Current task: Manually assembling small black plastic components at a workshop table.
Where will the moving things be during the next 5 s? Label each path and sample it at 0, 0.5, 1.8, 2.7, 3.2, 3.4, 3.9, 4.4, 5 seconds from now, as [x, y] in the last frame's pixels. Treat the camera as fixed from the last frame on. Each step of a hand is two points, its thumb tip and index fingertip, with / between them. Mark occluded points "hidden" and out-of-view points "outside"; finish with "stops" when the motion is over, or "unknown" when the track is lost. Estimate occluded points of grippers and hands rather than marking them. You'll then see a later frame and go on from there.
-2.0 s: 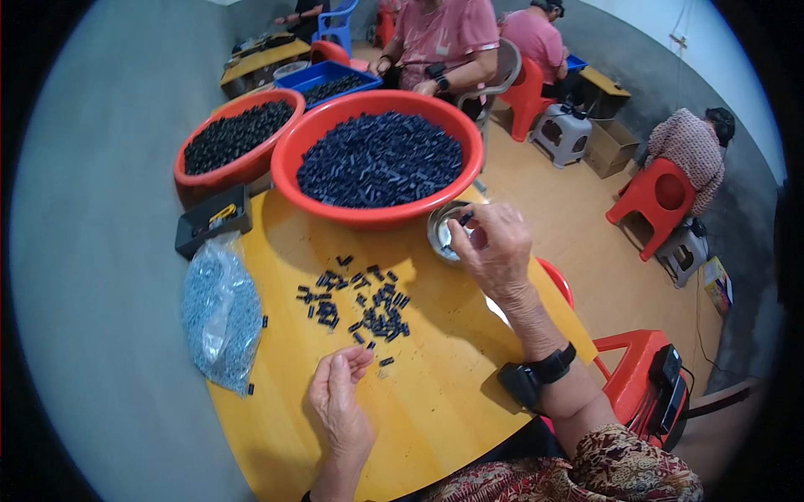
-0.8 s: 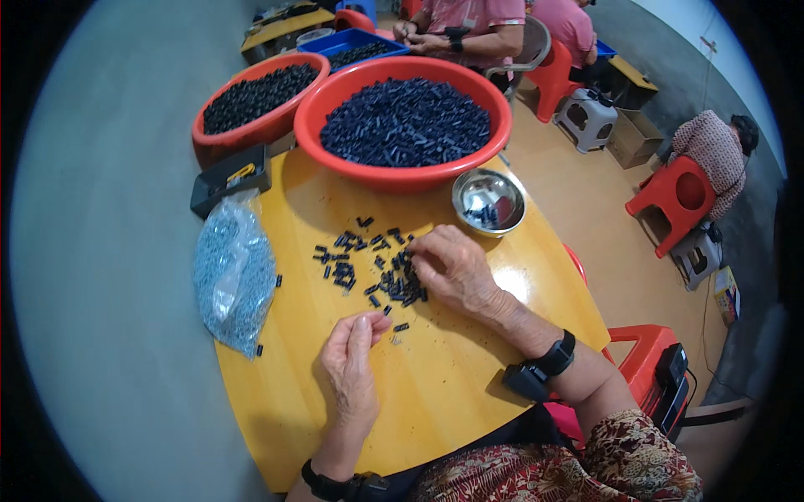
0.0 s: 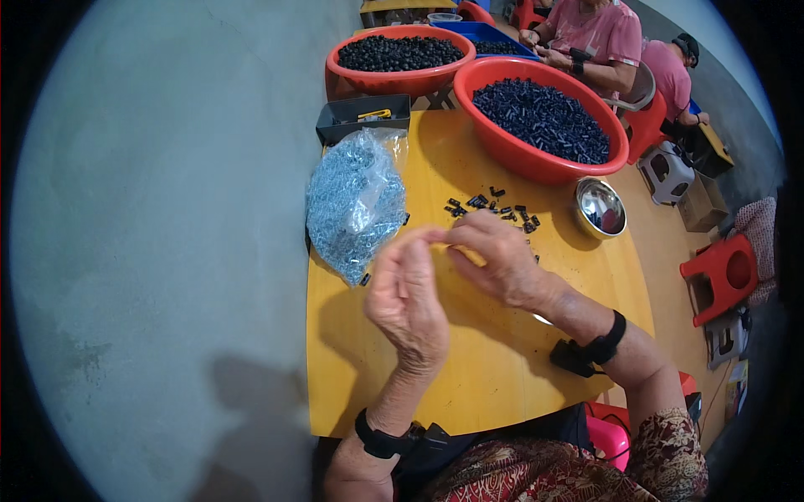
small black plastic sleeve: [366, 279] hidden [457, 263] [474, 264] [473, 267] [467, 263] [453, 253] [437, 249] [439, 248]
left hand: [416, 241]/[434, 233] [349, 230]/[366, 224] [451, 262]/[450, 259] [467, 268]/[467, 258] [466, 269]/[469, 263] [468, 267]/[473, 261] [453, 257]/[450, 247] [439, 255]/[435, 245] [441, 254]/[437, 244]
right hand: [458, 257]/[455, 245] [369, 311]/[359, 288] [467, 271]/[466, 258] [486, 268]/[491, 260] [485, 275]/[488, 262] [485, 272]/[492, 261] [526, 217]/[529, 208] [504, 229]/[503, 224] [473, 252]/[477, 249]

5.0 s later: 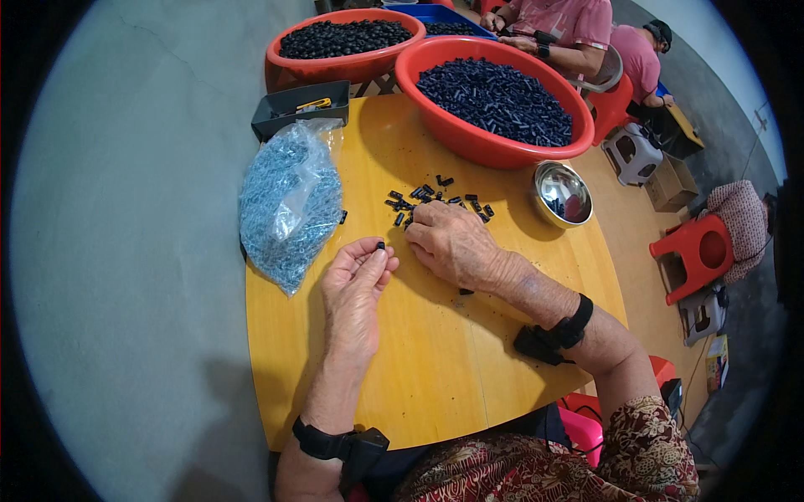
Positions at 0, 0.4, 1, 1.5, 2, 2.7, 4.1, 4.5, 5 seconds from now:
small black plastic sleeve: [381, 246] [384, 243] [368, 250] [381, 245] [387, 246] [390, 252] [413, 259] [411, 260] [406, 258]
left hand: [382, 253]/[378, 242] [386, 250]/[382, 239] [371, 256]/[364, 246] [381, 251]/[378, 243] [388, 254]/[382, 242] [391, 261]/[385, 247] [410, 264]/[406, 251] stops
right hand: [419, 247]/[424, 244] [419, 248]/[423, 241] [394, 267]/[400, 253] [420, 256]/[425, 248] [410, 267]/[410, 260] [410, 273]/[417, 263] [429, 255]/[434, 249] [428, 259]/[435, 253] [422, 265]/[429, 256]

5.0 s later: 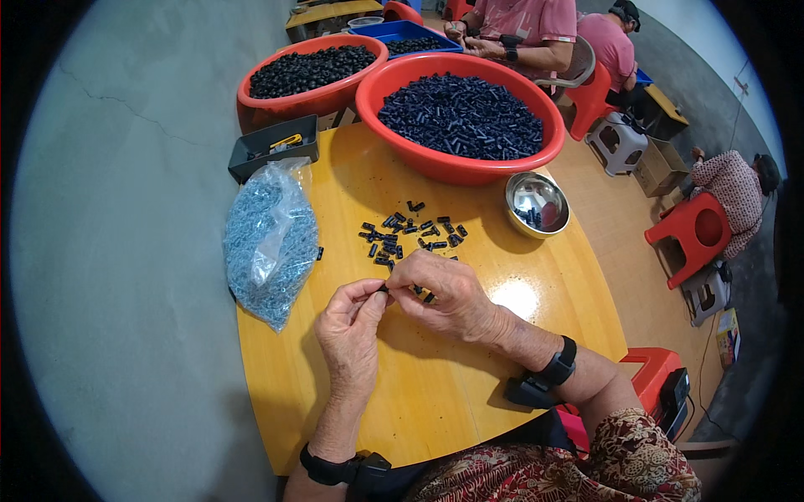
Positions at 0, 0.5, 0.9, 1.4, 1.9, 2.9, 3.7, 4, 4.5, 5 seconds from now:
small black plastic sleeve: [383, 289] hidden hidden hidden [379, 289] hidden [340, 273] [334, 270] [355, 275] [362, 277]
small black plastic insert: hidden hidden hidden hidden hidden hidden hidden [353, 241] [364, 261] [377, 284]
left hand: [381, 295]/[379, 283] [384, 298]/[381, 290] [371, 298]/[369, 291] [376, 295]/[375, 283] [372, 294]/[375, 284] [383, 289]/[389, 284] [341, 276]/[344, 274] [337, 276]/[340, 271] [356, 279]/[354, 275] [364, 283]/[360, 275]
right hand: [398, 295]/[402, 286] [397, 292]/[399, 283] [385, 297]/[389, 288] [392, 297]/[391, 289] [394, 302]/[393, 282] [396, 296]/[397, 291] [370, 230]/[376, 226] [364, 246]/[366, 241] [375, 297]/[371, 288] [383, 294]/[382, 281]

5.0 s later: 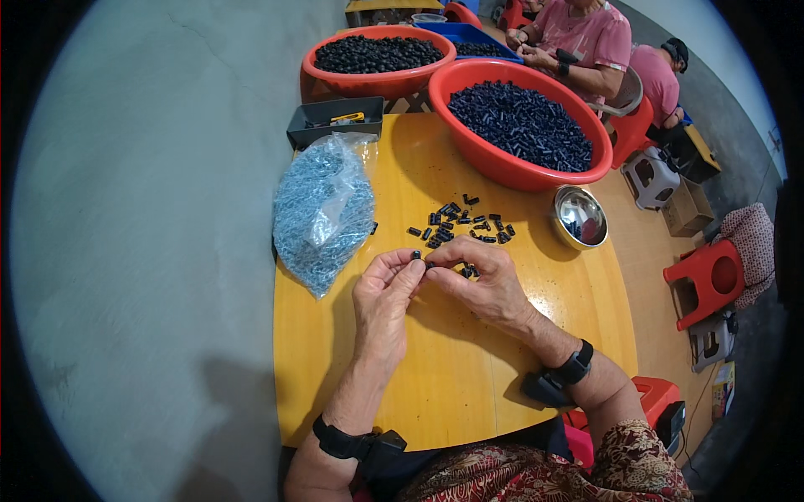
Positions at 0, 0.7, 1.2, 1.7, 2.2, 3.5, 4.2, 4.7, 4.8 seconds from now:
small black plastic sleeve: [416, 256] [431, 263] [434, 266] [436, 267] [433, 268] [360, 281] [427, 256] [439, 263] [439, 263]
small black plastic insert: [430, 265] [444, 257] [443, 259] [444, 262] [442, 260] [448, 235] [446, 253] stops
left hand: [418, 262]/[413, 254] [430, 273]/[428, 262] [434, 275]/[431, 264] [435, 275]/[434, 264] [430, 276]/[429, 267] [367, 283]/[359, 276] [426, 262]/[424, 252] [437, 269]/[435, 258] [437, 270]/[435, 259]
right hand: [434, 275]/[435, 262] [453, 264]/[450, 252] [452, 266]/[448, 253] [453, 267]/[451, 255] [455, 265]/[450, 253] [457, 240]/[453, 236] [457, 257]/[452, 247] [456, 263]/[453, 249] [454, 263]/[453, 249]

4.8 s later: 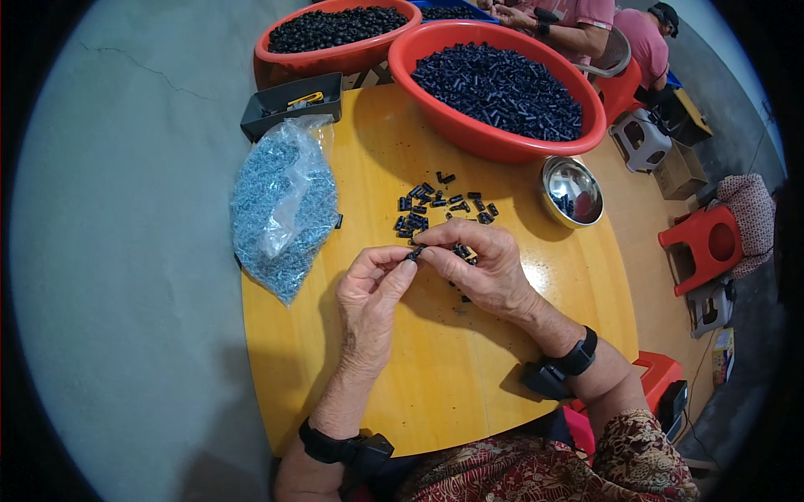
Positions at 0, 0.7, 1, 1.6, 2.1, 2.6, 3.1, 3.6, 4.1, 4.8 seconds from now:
right hand: [427, 257]/[425, 241] [429, 259]/[426, 245] [431, 258]/[427, 244] [428, 260]/[425, 247] [428, 255]/[424, 243] [426, 260]/[424, 247] [426, 257]/[424, 246] [419, 265]/[416, 251] [414, 272]/[417, 248] [412, 270]/[416, 238]

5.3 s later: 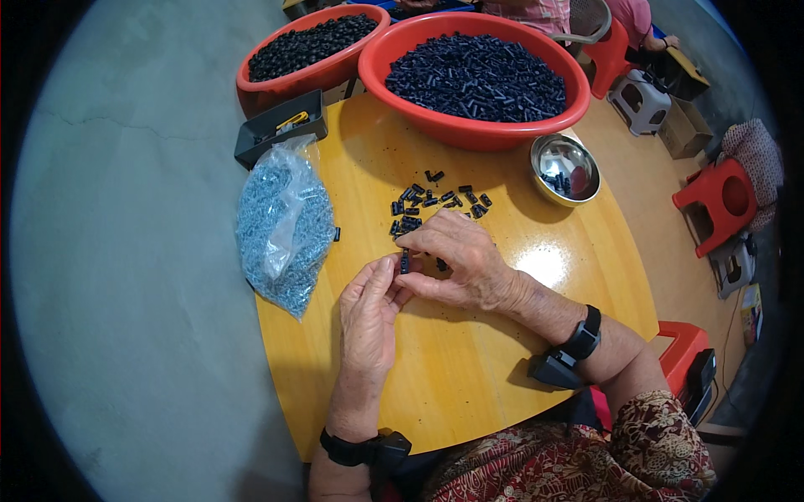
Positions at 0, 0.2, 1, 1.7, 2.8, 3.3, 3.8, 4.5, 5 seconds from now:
left hand: [383, 261]/[402, 257] [379, 260]/[402, 260] [400, 278]/[411, 275] [398, 273]/[409, 267] [387, 271]/[408, 268] [392, 270]/[410, 268] [394, 271]/[407, 265] [394, 274]/[407, 267] [388, 271]/[408, 265]
right hand: [407, 277]/[410, 246] [407, 279]/[413, 248] [410, 288]/[413, 263] [411, 285]/[425, 267] [409, 288]/[420, 263] [413, 282]/[412, 256] [417, 262]/[412, 251] [410, 286]/[404, 251] [407, 283]/[404, 247]

